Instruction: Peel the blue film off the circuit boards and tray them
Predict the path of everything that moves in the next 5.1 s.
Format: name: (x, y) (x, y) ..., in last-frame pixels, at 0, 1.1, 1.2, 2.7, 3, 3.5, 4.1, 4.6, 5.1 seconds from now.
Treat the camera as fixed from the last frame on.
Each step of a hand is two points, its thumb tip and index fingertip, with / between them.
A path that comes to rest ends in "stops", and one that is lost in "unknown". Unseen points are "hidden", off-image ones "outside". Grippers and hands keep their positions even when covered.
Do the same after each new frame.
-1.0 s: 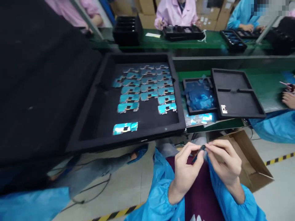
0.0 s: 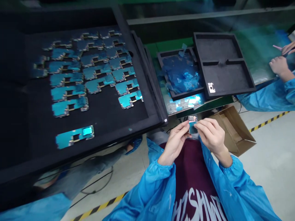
circuit board with peelable blue film: (193, 125) (192, 112) (193, 111) (217, 87) stops
circuit board with peelable blue film: (130, 99) (130, 99) (130, 99) (126, 98) (128, 96) (185, 120) (192, 118) (191, 122) (191, 120)
left hand: (191, 125)/(192, 121) (195, 112)/(189, 109) (196, 110)/(190, 107) (115, 104)/(116, 97) (126, 102)/(124, 100) (190, 126)/(185, 132) (195, 118)/(190, 128) (193, 119)/(190, 122) (192, 118)/(192, 116)
right hand: (198, 128)/(192, 127) (198, 85)/(194, 82) (199, 95)/(198, 91) (224, 84)/(224, 84) (204, 94)/(203, 93) (186, 122)/(189, 115) (195, 114)/(194, 118) (195, 115)/(191, 118) (195, 116)/(192, 116)

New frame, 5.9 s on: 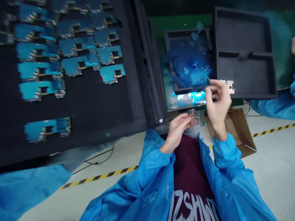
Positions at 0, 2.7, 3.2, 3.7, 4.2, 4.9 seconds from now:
circuit board with peelable blue film: (193, 119) (238, 90) stops
circuit board with peelable blue film: (47, 129) (165, 197) (201, 129) (197, 122) (196, 119) (196, 108)
right hand: (206, 90)/(205, 85) (213, 185)/(208, 142) (210, 129)/(204, 129) (205, 121)/(200, 117) (204, 135)/(197, 133) (202, 84)/(200, 80)

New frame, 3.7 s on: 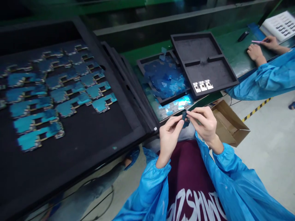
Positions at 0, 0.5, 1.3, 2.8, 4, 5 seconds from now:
copper-faced circuit board: (197, 87) (197, 87) (197, 87) (197, 87) hidden (195, 74)
circuit board with peelable blue film: (185, 118) (184, 117) (182, 109) (199, 84) (188, 70) (192, 69)
left hand: (186, 120)/(186, 116) (183, 116)/(182, 114) (184, 112)/(180, 112) unknown
right hand: (190, 115)/(185, 113) (194, 127)/(188, 127) (179, 89)/(176, 87) (199, 87)/(193, 82) (192, 68)/(194, 67) (194, 75)/(197, 75)

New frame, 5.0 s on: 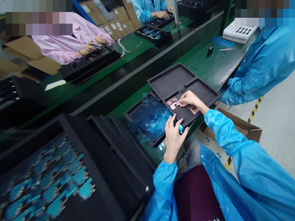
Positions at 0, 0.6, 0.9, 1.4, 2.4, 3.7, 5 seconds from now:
circuit board with peelable blue film: (193, 109) (193, 109) (193, 108) (182, 105) (181, 108) stops
circuit board with peelable blue film: (197, 109) (199, 105) (198, 103) (197, 98) (185, 113) hidden (184, 112)
circuit board with peelable blue film: (86, 188) (86, 188) (86, 188) (86, 188) (86, 188) (86, 188) (176, 154)
left hand: (186, 127)/(183, 120) (187, 121)/(185, 117) (193, 109)/(190, 107) (183, 105)/(185, 102) (180, 110)/(180, 110) outside (175, 161)/(173, 155)
right hand: (177, 103)/(180, 103) (190, 100)/(187, 99) (200, 106)/(193, 102) (196, 96)/(199, 95) (190, 108)/(187, 108) (56, 207)/(44, 212) (172, 161)/(173, 152)

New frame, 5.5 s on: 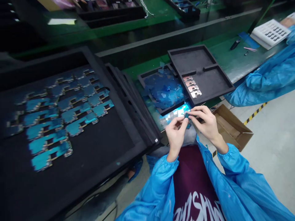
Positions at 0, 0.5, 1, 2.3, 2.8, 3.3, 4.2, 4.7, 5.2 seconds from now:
circuit board with peelable blue film: (187, 118) (189, 118) (182, 114) (197, 77) (195, 76) (194, 77) (195, 81) (196, 80) (199, 79)
left hand: (188, 118)/(186, 119) (188, 117)/(187, 115) (182, 112)/(180, 113) (194, 125)/(196, 124) (191, 86)/(193, 85) (189, 81)/(189, 79) (191, 82)/(188, 81) (192, 85)/(193, 79) (161, 151)/(154, 136)
right hand: (190, 115)/(187, 114) (194, 118)/(188, 118) (196, 112)/(192, 112) (197, 73)/(201, 73) (197, 75)/(198, 74) (196, 77)/(195, 76) (198, 79)/(196, 80) (199, 80)/(195, 79) (180, 70)/(165, 57)

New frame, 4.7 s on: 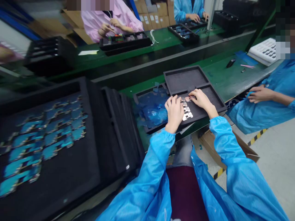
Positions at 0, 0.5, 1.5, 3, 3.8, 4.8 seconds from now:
circuit board with peelable blue film: (79, 133) (79, 133) (5, 180) (170, 146) (169, 145) (200, 110)
left hand: (181, 105)/(183, 98) (107, 195)/(104, 176) outside (163, 151)/(166, 144) (166, 145)/(165, 139) (174, 150)/(177, 147)
right hand: (191, 98)/(188, 97) (150, 99)/(133, 89) unknown

